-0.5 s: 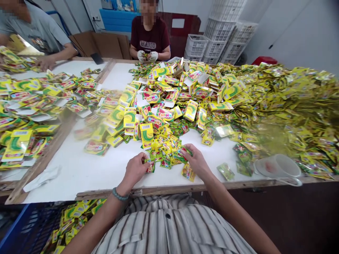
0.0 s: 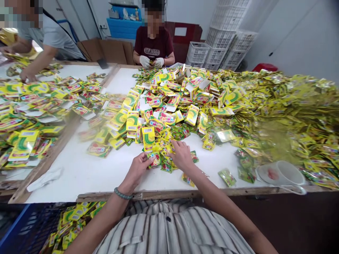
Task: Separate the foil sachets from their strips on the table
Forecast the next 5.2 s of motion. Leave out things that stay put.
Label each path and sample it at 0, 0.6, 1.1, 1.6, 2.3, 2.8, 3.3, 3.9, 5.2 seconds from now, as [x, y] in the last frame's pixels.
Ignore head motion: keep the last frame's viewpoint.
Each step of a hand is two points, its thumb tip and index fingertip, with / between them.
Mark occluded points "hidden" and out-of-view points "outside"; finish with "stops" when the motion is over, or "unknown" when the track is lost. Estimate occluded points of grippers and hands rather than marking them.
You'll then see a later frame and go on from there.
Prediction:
yellow-green carton: [148, 137] [148, 137] [148, 137] [148, 137] [134, 125] [139, 176] [143, 174] [148, 173] [150, 173]
bunch of small foil sachets: [154, 160] [160, 156] [162, 158] [163, 160] [169, 153] [168, 153] [168, 155] [162, 153] hidden
left hand: [157, 156]/[155, 154] [156, 152]/[155, 156] [161, 155]/[156, 162] [164, 166]/[161, 156] [149, 136]/[147, 129] [143, 171]/[134, 163] [141, 178]/[146, 171] [153, 168]/[155, 164] [153, 164]/[156, 161]
right hand: [170, 151]/[171, 142] [159, 156]/[162, 149] [164, 158]/[164, 148] [161, 162]/[165, 162] [166, 156]/[165, 157] [164, 155]/[174, 160] [166, 158]/[175, 162] [157, 158]/[167, 162] [159, 160]/[157, 166]

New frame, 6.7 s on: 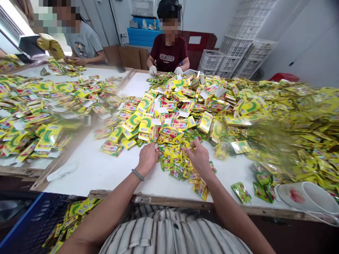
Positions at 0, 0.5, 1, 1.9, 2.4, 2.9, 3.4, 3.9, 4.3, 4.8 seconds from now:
yellow-green carton: [154, 133] [154, 133] [154, 133] [169, 142] [168, 159] [167, 165] [169, 170] [166, 170] [160, 172] hidden
bunch of small foil sachets: [158, 150] [167, 163] [169, 161] [196, 147] [185, 148] [176, 151] hidden hidden hidden hidden
left hand: [159, 153]/[155, 149] [166, 159]/[164, 161] [169, 159]/[165, 161] [166, 144]/[163, 142] [167, 155]/[164, 155] [175, 163]/[173, 154] [175, 165]/[174, 157] [171, 161]/[172, 157] [168, 165]/[169, 165] [124, 123]/[120, 121]
right hand: [185, 147]/[189, 147] [170, 162]/[171, 154] [168, 161]/[168, 159] [191, 147]/[190, 147] [181, 151]/[181, 152] [177, 154]/[181, 158] [177, 156]/[177, 158] [170, 164]/[171, 161] [168, 159]/[165, 155] [190, 144]/[190, 141]

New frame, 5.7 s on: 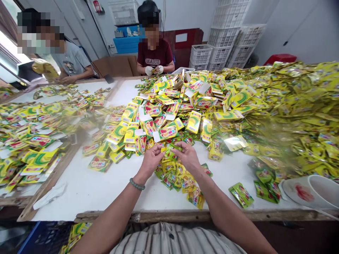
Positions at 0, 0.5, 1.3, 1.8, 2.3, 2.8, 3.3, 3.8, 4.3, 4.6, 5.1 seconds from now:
yellow-green carton: [140, 144] [140, 144] [141, 143] [156, 164] [156, 169] [156, 170] [154, 169] [154, 169] hidden hidden hidden
bunch of small foil sachets: [169, 150] [164, 153] [169, 155] [170, 153] [167, 154] [164, 158] hidden hidden hidden hidden hidden
left hand: [169, 152]/[166, 149] [167, 158]/[163, 152] [140, 143]/[136, 144] [156, 161]/[156, 159] [158, 161]/[157, 158] [161, 163]/[159, 158] [159, 161]/[156, 157] [160, 161]/[157, 157] [84, 132]/[65, 131] [143, 154]/[141, 153] [165, 165]/[160, 163]
right hand: [171, 148]/[173, 146] [165, 153]/[167, 150] [163, 155]/[165, 152] [166, 154]/[166, 151] [166, 155]/[164, 151] [166, 156]/[167, 150] [160, 162]/[162, 152] [157, 168]/[156, 150] [171, 154]/[172, 153] [168, 169]/[166, 158] [182, 145]/[184, 143]

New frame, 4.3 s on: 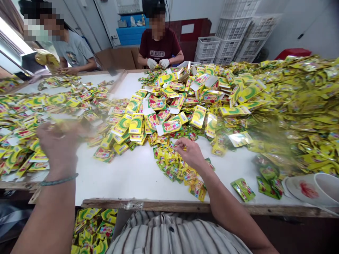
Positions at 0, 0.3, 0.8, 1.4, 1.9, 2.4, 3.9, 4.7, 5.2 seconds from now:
yellow-green carton: [171, 126] [171, 126] [171, 126] [171, 126] [171, 126] [171, 126] [158, 148] [164, 163] [162, 163]
bunch of small foil sachets: hidden hidden [189, 138] [172, 145] [171, 147] [170, 149] [176, 144] [173, 147] [168, 151]
left hand: [90, 122]/[71, 120] [147, 146]/[145, 146] [168, 158]/[163, 156] [171, 146]/[171, 148] [168, 147]/[168, 146] [170, 150]/[166, 149] [164, 149]/[160, 143] [173, 159]/[171, 151] [171, 161]/[170, 154]
right hand: [175, 147]/[175, 147] [171, 162]/[169, 152] [186, 139]/[188, 137] [174, 144]/[174, 144] [174, 141]/[180, 144] [166, 151]/[169, 149] [171, 145]/[171, 141] [173, 146]/[173, 143] [168, 149]/[170, 149]

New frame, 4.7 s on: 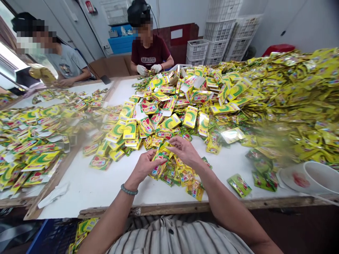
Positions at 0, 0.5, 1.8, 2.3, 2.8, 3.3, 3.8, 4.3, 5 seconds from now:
bunch of small foil sachets: hidden hidden hidden hidden [174, 137] [160, 143] [155, 150] [159, 147] [166, 145]
left hand: [167, 160]/[165, 153] [165, 163]/[164, 155] [160, 164]/[159, 160] [106, 133]/[98, 133] [161, 142]/[155, 137] [156, 144]/[150, 138] [154, 145]/[152, 146] [158, 145]/[157, 151] [167, 145]/[161, 145]
right hand: [166, 148]/[166, 144] [162, 151]/[164, 151] [157, 159]/[154, 160] [176, 138]/[179, 137] [173, 139]/[175, 139] [165, 141]/[168, 140] [167, 142]/[172, 140] unknown

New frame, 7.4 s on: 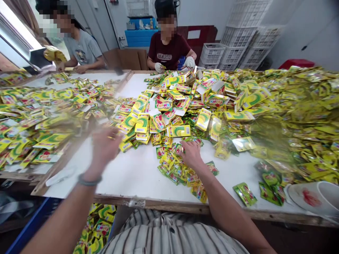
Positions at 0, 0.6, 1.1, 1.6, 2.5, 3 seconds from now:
yellow-green carton: [142, 123] [142, 123] [142, 123] [142, 123] [142, 122] [151, 142]
bunch of small foil sachets: [179, 149] [163, 151] [169, 153] [170, 147] [175, 148] [178, 146]
left hand: [137, 139]/[133, 139] [166, 154]/[163, 150] [165, 149]/[168, 151] [173, 150]/[168, 146] [146, 122]/[138, 120] [150, 137]/[150, 134]
right hand: [179, 152]/[180, 143] [176, 145]/[178, 145] [169, 153]/[169, 151] [174, 146]/[174, 143] [172, 147]/[173, 146] [174, 144]/[174, 144]

